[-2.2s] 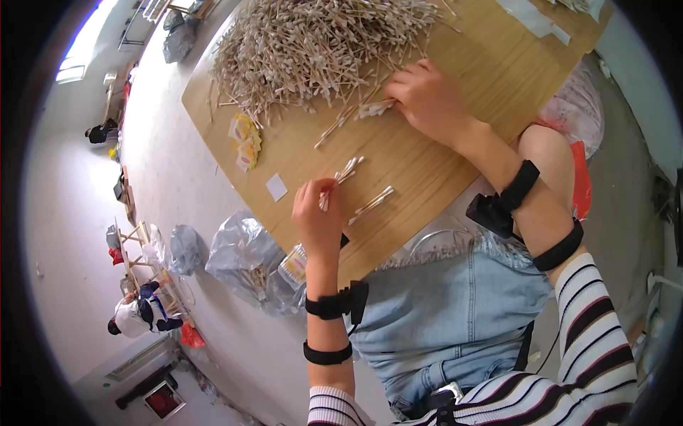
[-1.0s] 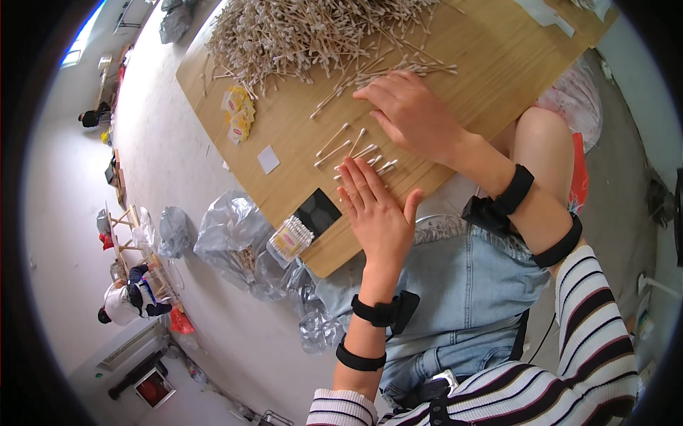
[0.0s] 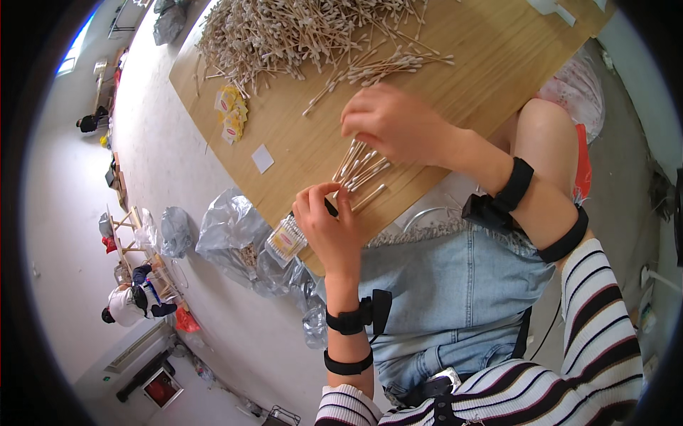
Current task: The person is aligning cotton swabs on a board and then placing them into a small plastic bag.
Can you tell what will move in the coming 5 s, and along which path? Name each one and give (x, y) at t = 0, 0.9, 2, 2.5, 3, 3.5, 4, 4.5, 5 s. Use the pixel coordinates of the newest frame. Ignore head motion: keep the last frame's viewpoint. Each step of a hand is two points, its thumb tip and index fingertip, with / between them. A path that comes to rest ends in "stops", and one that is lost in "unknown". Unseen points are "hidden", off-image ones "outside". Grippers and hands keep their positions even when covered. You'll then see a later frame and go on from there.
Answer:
small bunch of cotton swabs: (361, 167) (355, 174) (361, 161) (352, 168) (359, 171) (366, 168) (363, 164) (349, 174) (354, 177)
left hand: (343, 191)/(333, 187) (336, 194)/(333, 194) (356, 191)/(351, 187) (300, 182)/(292, 155) (311, 154)/(297, 133) (410, 179)/(345, 151) (414, 180)/(342, 149) (298, 191)/(290, 161) (297, 202)/(293, 168)
right hand: (361, 134)/(350, 130) (359, 146)/(359, 150) (367, 110)/(359, 104) (351, 124)/(343, 109) (328, 111)/(322, 107) (375, 75)/(361, 87) (364, 97)/(348, 102) (354, 122)/(336, 120) (372, 114)/(344, 122)

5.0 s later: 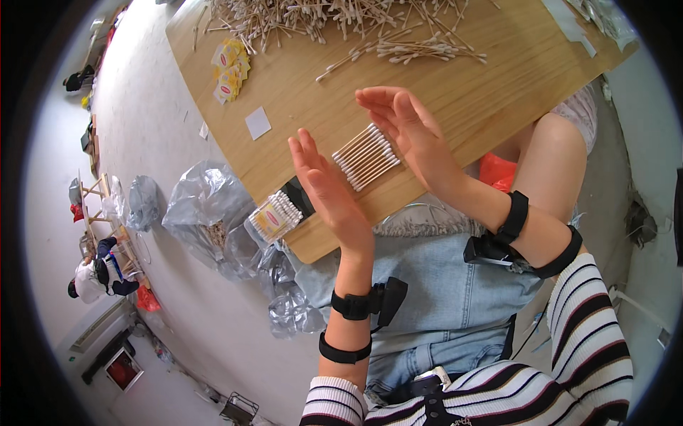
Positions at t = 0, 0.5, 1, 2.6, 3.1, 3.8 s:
single cotton swab: hidden hidden hidden hidden (350, 126) (609, 163)
left hand: (297, 176)/(291, 139) (303, 181)/(290, 142) (420, 182)/(346, 142) (409, 161)/(348, 132) (403, 156)/(342, 133) (402, 163)/(349, 135)
right hand: (404, 91)/(361, 96) (394, 95)/(358, 97) (389, 152)/(387, 147) (584, 150)/(578, 136) (369, 114)/(360, 107) (611, 178)/(613, 175)

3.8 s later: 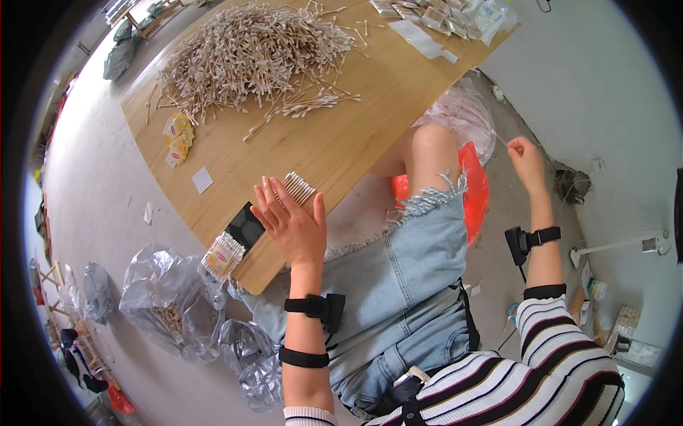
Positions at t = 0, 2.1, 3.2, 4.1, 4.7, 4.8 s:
single cotton swab: hidden (260, 126) (260, 126) (260, 127) (266, 157) (271, 173)
right hand: (507, 148)/(509, 146) (318, 172)/(311, 174) (311, 171)/(304, 167) (271, 124)/(269, 123) (274, 151)/(270, 150) (282, 164)/(280, 164)

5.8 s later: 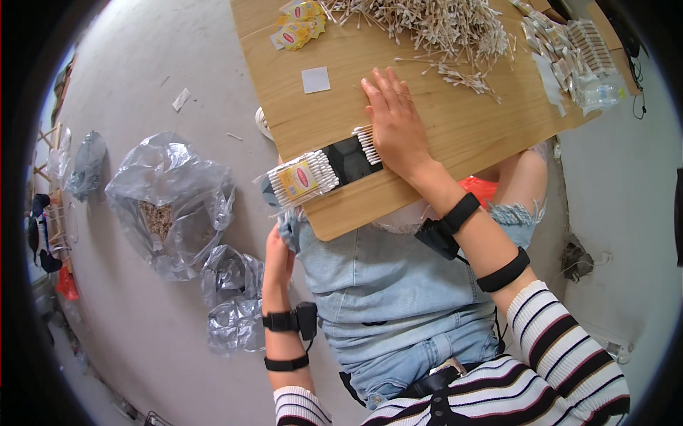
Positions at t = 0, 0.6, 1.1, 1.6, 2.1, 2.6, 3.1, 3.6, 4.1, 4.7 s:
small bunch of cotton swabs: (374, 143) (366, 150) (358, 146) (369, 151) (367, 153) (338, 163) hidden hidden hidden hidden
small plastic bag of swabs with yellow label: (300, 180) (300, 180) (300, 180) (300, 180) (300, 180) (297, 183) (294, 181) (292, 194) (288, 185) (291, 181)
left hand: (289, 225)/(292, 217) (328, 127)/(314, 110) (330, 132)/(327, 111) (326, 143)/(320, 119) (282, 154)/(275, 129) (265, 156)/(280, 170) (277, 163)/(275, 169) (305, 205)/(296, 166) (300, 196)/(291, 159) (301, 184)/(287, 163)
right hand: (368, 108)/(365, 82) (364, 117)/(357, 87) (352, 125)/(345, 94) (362, 120)/(354, 87) (362, 123)/(352, 93) (331, 131)/(322, 100) (296, 136)/(286, 104) (311, 145)/(291, 127) (348, 132)/(308, 125) (324, 182)/(318, 137)

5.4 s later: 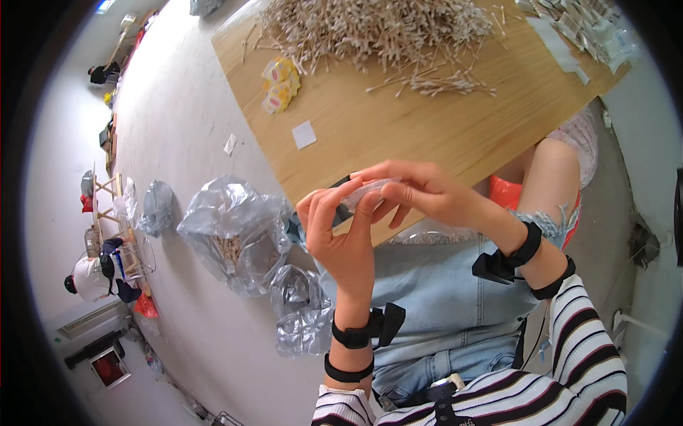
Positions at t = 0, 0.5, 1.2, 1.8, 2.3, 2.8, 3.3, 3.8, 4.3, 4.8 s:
small plastic bag of swabs with yellow label: (367, 193) (404, 162) (413, 158) (419, 158) (401, 158) (392, 161) (391, 164) (385, 160) (393, 175) (433, 296)
left hand: (374, 195)/(360, 185) (384, 162)/(392, 149) (404, 161)/(402, 151) (401, 164)/(401, 146) (389, 161)/(388, 148) (392, 164)/(389, 155) (384, 165)/(377, 145) (374, 170)/(370, 155) (395, 173)/(395, 169) (404, 301)/(406, 310)
right hand: (383, 192)/(355, 181) (414, 146)/(395, 145) (411, 157)/(399, 145) (429, 125)/(406, 158) (406, 153)/(404, 154) (401, 159)/(404, 156) (403, 150)/(404, 145) (399, 148)/(396, 148) (406, 162)/(408, 161) (465, 292)/(472, 296)

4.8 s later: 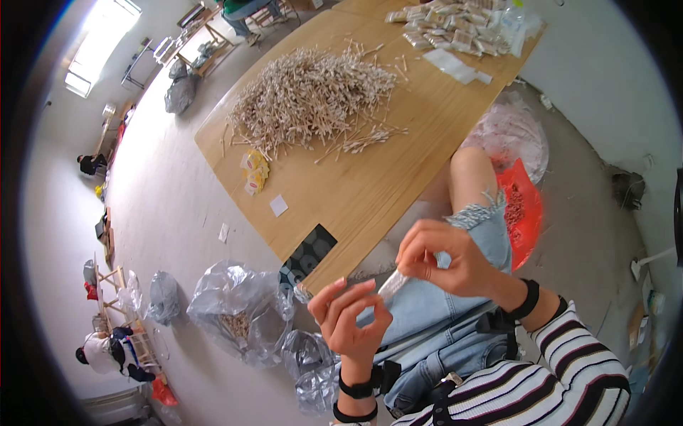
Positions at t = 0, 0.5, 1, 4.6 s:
small plastic bag of swabs with yellow label: (391, 288) (366, 327) (398, 299) hidden
left hand: (371, 299)/(371, 302) (358, 337)/(349, 326) (382, 288)/(381, 288) (400, 262)/(401, 256)
right hand: (403, 269)/(409, 269) (371, 312)/(375, 308) (401, 285)/(402, 281) unknown

